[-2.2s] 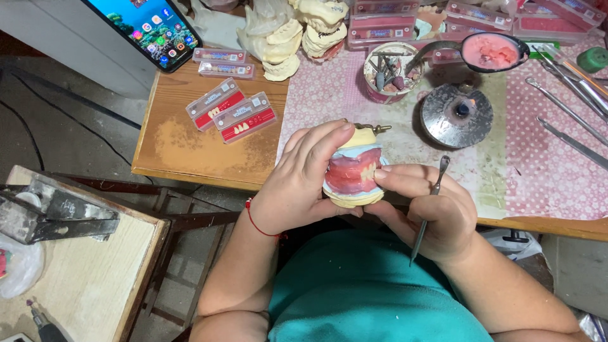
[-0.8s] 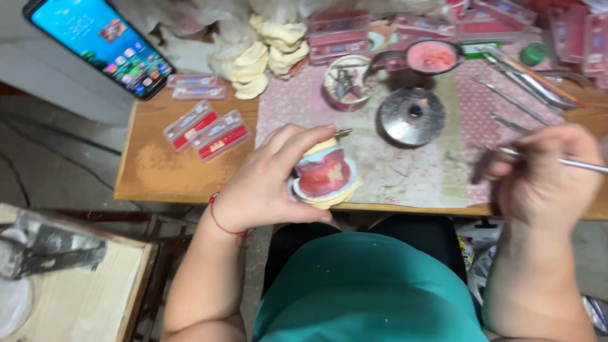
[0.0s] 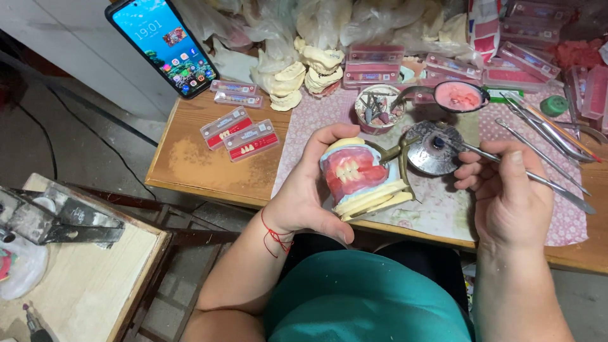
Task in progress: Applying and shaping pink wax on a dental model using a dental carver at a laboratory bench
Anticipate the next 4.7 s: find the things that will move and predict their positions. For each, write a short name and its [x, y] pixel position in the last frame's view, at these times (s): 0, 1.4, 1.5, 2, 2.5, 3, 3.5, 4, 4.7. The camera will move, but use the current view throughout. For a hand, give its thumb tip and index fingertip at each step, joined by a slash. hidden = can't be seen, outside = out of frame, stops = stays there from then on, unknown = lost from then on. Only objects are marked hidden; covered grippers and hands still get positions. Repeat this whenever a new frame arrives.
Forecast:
dental model with pink wax on a hinged articulator: [362, 178] [374, 170] [376, 166] [373, 165] [366, 165] stops
metal dental wax carver with spoon tip: [513, 167] [506, 164] [508, 165] [505, 165] [547, 139] [529, 132] [528, 128] [527, 128] [503, 152]
left hand: [344, 239]/[351, 133] [383, 225]/[356, 134] [385, 218]/[355, 132] [388, 212]/[352, 140] stops
right hand: [512, 150]/[487, 150] [514, 152]/[497, 152] [513, 152]/[496, 152] [511, 156]/[497, 155] [549, 130]/[535, 129] [537, 126]/[519, 123] [543, 120]/[521, 120] [544, 121]/[516, 118] [518, 147]/[498, 145]

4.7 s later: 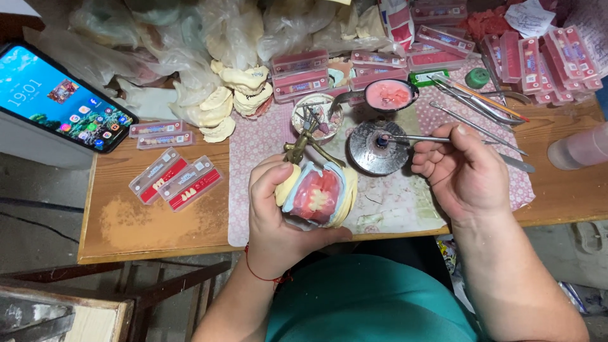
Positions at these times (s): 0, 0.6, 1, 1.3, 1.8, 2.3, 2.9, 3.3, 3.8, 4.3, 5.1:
metal dental wax carver with spoon tip: [444, 140] [444, 141] [408, 187] [403, 195] [400, 193] [408, 194] [452, 183] [462, 126] [456, 128] [454, 120] [443, 140]
right hand: [456, 132]/[438, 134] [459, 133]/[442, 135] [433, 175]/[412, 182] [423, 194]/[405, 192] [420, 190]/[402, 190] [434, 188]/[406, 189] [466, 171]/[442, 171] [472, 119]/[457, 119] [461, 122]/[449, 120] [471, 110]/[451, 112] [463, 130]/[443, 133]

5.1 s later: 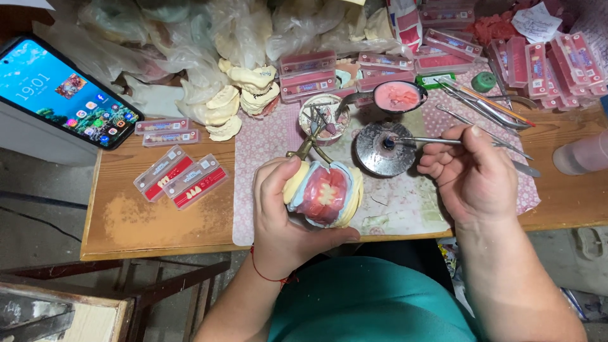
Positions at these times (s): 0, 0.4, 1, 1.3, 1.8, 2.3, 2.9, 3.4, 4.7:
metal dental wax carver with spoon tip: [450, 142] [448, 141] [410, 199] [414, 205] [410, 200] [404, 224] [483, 123] [471, 127] [451, 139]
right hand: [470, 131]/[450, 134] [471, 131]/[449, 134] [435, 194]/[412, 195] [436, 210]/[415, 204] [433, 199]/[412, 198] [424, 235]/[406, 224] [499, 116]/[480, 117] [478, 121]/[462, 120] [471, 130]/[447, 132]

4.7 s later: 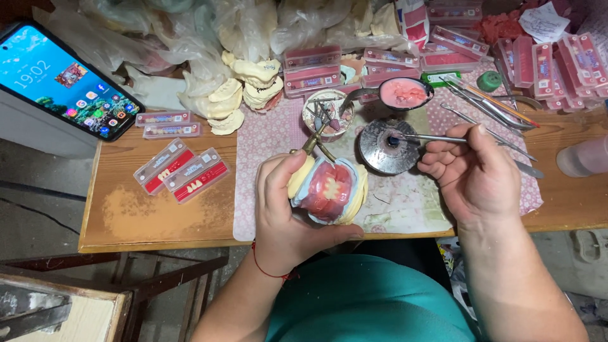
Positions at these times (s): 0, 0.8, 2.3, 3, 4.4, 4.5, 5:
metal dental wax carver with spoon tip: [454, 140] [450, 139] [406, 209] [409, 191] [412, 208] [409, 211] [413, 204]
right hand: [475, 131]/[451, 133] [477, 128]/[452, 133] [437, 208]/[411, 208] [444, 187]/[408, 183] [441, 213]/[409, 205] [441, 216]/[409, 209] [448, 214]/[412, 197]

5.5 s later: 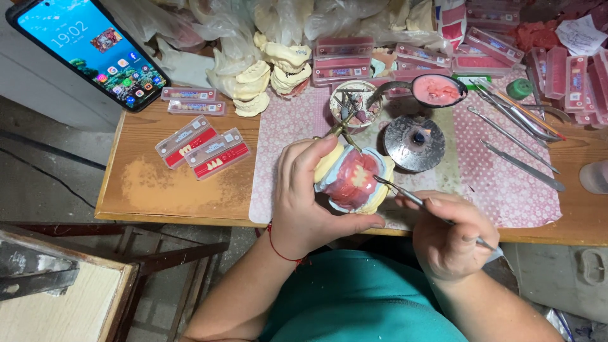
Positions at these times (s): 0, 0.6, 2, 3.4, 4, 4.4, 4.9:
dental model with pink wax on a hinged articulator: [354, 176] [354, 176] [354, 179] [348, 189] [349, 190] [349, 192] [352, 183]
metal dental wax carver with spoon tip: [435, 214] [434, 231] [512, 140] [461, 191] [485, 173] [498, 178] [490, 172]
left hand: [385, 222]/[330, 143] [385, 223]/[330, 143] [379, 227]/[327, 147] [350, 240]/[352, 151] [336, 195]/[343, 145] [338, 189]/[348, 146] [327, 162]/[334, 126]
right hand: [467, 232]/[430, 207] [458, 253]/[428, 226] [524, 136]/[512, 134] [449, 195]/[451, 170] [489, 170]/[475, 161] [494, 166]/[474, 155] [494, 160]/[468, 152]

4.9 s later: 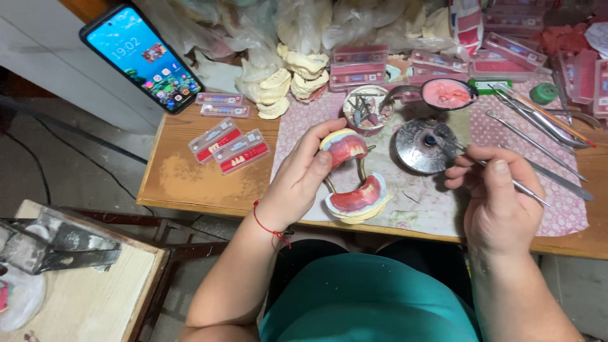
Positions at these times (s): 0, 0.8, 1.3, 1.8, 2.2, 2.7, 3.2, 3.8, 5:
metal dental wax carver with spoon tip: [496, 172] [398, 202] [395, 198] [389, 203] [382, 211] [383, 193] [396, 211] [389, 202] [342, 136]
left hand: [327, 155]/[339, 124] [357, 157]/[361, 122] [355, 157]/[361, 120] [358, 157]/[362, 121] [357, 161]/[361, 123] [357, 164]/[360, 124] [359, 160]/[360, 125] [356, 159]/[361, 124] [354, 163]/[341, 151]
right hand: [499, 159]/[475, 152] [374, 188]/[393, 199] [372, 183]/[393, 192] [365, 188]/[388, 198] [355, 189]/[374, 197] [341, 166]/[378, 183] [366, 196]/[392, 206] [364, 183]/[389, 198] [338, 150]/[349, 143]

